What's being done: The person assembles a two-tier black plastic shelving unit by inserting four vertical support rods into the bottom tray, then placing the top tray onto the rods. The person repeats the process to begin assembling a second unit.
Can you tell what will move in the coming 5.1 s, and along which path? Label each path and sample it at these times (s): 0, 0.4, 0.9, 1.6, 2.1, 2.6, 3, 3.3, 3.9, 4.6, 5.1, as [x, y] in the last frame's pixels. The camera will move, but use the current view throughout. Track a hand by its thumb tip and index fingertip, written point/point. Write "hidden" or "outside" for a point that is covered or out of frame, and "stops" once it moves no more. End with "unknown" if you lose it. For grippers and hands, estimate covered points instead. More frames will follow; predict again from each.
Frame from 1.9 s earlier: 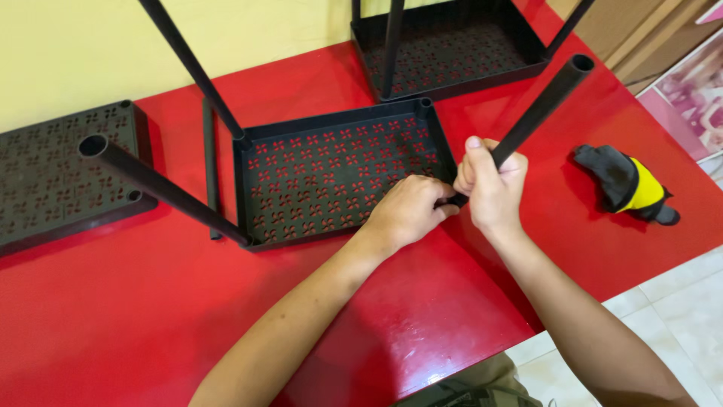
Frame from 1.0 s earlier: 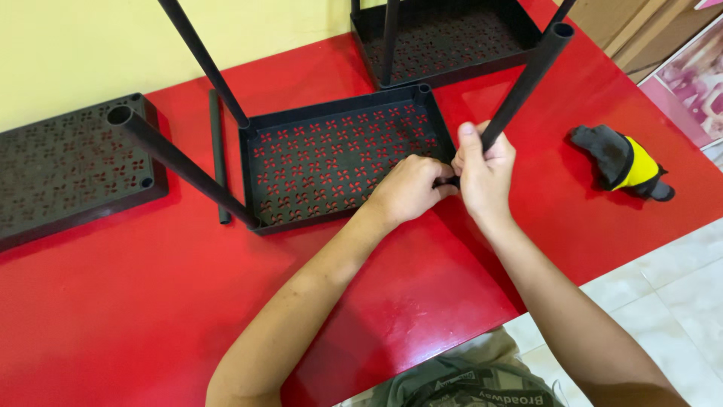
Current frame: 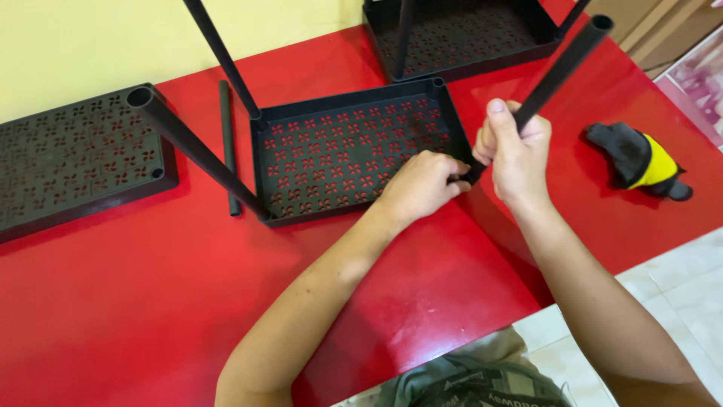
black perforated tray with upright rods: [358, 155] [361, 155] [362, 156] [359, 158] [349, 164] [351, 166] [346, 170] [348, 174] [354, 154] [346, 161] [344, 178]
black plastic rod: [537, 99] [537, 100] [537, 112] [532, 110] [548, 148] [534, 142] [544, 139] [535, 129] [530, 128] [522, 149] [470, 186]
left hand: [468, 186]/[469, 169] [465, 188]/[463, 178] [468, 192]/[466, 176] [465, 190]/[464, 175] [468, 195]/[458, 181] [470, 198]/[457, 183] [468, 196]/[460, 183] [467, 196]/[459, 184] [471, 194]/[463, 176] [440, 209]/[440, 193] [298, 278]/[303, 257]
right hand: [501, 100]/[504, 138] [494, 117]/[514, 146] [499, 113]/[502, 127] [491, 112]/[511, 138] [536, 60]/[550, 97] [524, 36]/[523, 96] [538, 63]/[557, 103] [539, 61]/[557, 87] [547, 35]/[540, 101] [510, 73]/[518, 102] [461, 190]/[481, 184]

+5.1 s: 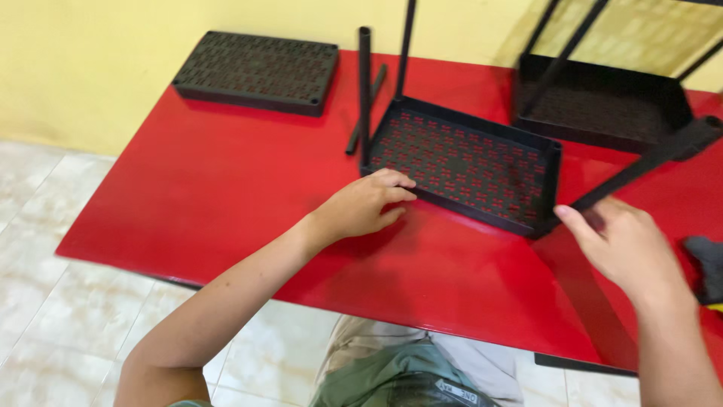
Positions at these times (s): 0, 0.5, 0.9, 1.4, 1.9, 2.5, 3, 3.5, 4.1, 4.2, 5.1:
black perforated tray with upright rods: [460, 166] [460, 166] [460, 166] [460, 166] [460, 166] [460, 166] [452, 166] [447, 166] [430, 171] [438, 171] [425, 121]
black plastic rod: [630, 174] [630, 174] [630, 174] [630, 174] [630, 174] [630, 174] [620, 180] [571, 202] [421, 206] [417, 204] [366, 109]
black plastic rod: [366, 110] [366, 110] [365, 107] [362, 116] [294, 127] [502, 147] [721, 226] outside [666, 172] [649, 164] [506, 115]
left hand: [400, 214]/[412, 200] [338, 163]/[342, 157] [350, 136]/[333, 123] [343, 144]/[335, 140] [278, 175]/[282, 173] [417, 231]/[419, 203] [583, 229]/[592, 185] [538, 242]/[550, 224] [417, 248]/[422, 242] [415, 246]/[410, 240] [431, 204]/[443, 188]
right hand: [564, 213]/[583, 219] [409, 222]/[432, 229] [348, 206]/[368, 210] [341, 201]/[363, 204] [329, 203]/[346, 201] [437, 195]/[431, 190] [631, 253]/[628, 254] [641, 243]/[637, 244] [576, 209]/[572, 211] [560, 204]/[558, 203] [478, 165]/[484, 142]

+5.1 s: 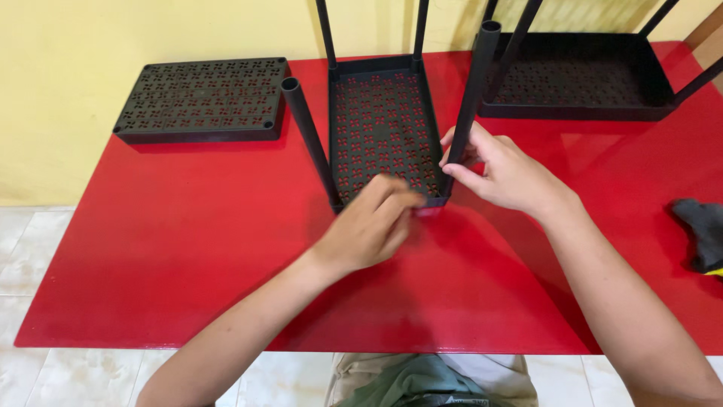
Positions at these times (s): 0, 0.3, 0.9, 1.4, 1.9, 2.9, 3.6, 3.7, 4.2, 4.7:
black perforated tray with upright rods: [382, 132] [379, 130] [379, 126] [377, 127] [385, 124] [405, 146] [440, 162] [432, 163] [447, 159] [514, 193]
black plastic rod: [313, 144] [313, 144] [313, 144] [313, 144] [313, 144] [419, 154] [576, 170] [578, 170] [596, 165] [632, 188]
black plastic rod: [467, 111] [465, 119] [482, 127] [468, 127] [462, 135] [543, 110] [602, 95] [586, 99] [605, 63] [673, 71]
black perforated shelf tray: [203, 98] [203, 98] [203, 98] [203, 98] [203, 98] [203, 98] [203, 98] [204, 103] [201, 75] outside
left hand: [404, 220]/[413, 202] [437, 192]/[442, 175] [447, 199]/[447, 183] [446, 200]/[443, 185] [443, 207]/[439, 191] [410, 212]/[405, 190] [288, 141]/[271, 129] [287, 140]/[271, 131] [250, 127]/[234, 116] [446, 116]/[449, 81]
right hand: [446, 170]/[448, 144] [447, 173]/[441, 151] [471, 95]/[491, 132] [461, 92]/[471, 124] [450, 103]/[474, 134] [535, 117]/[593, 71] [543, 183]/[534, 185] [548, 178]/[539, 182] [575, 174]/[562, 183] [575, 172]/[669, 129]

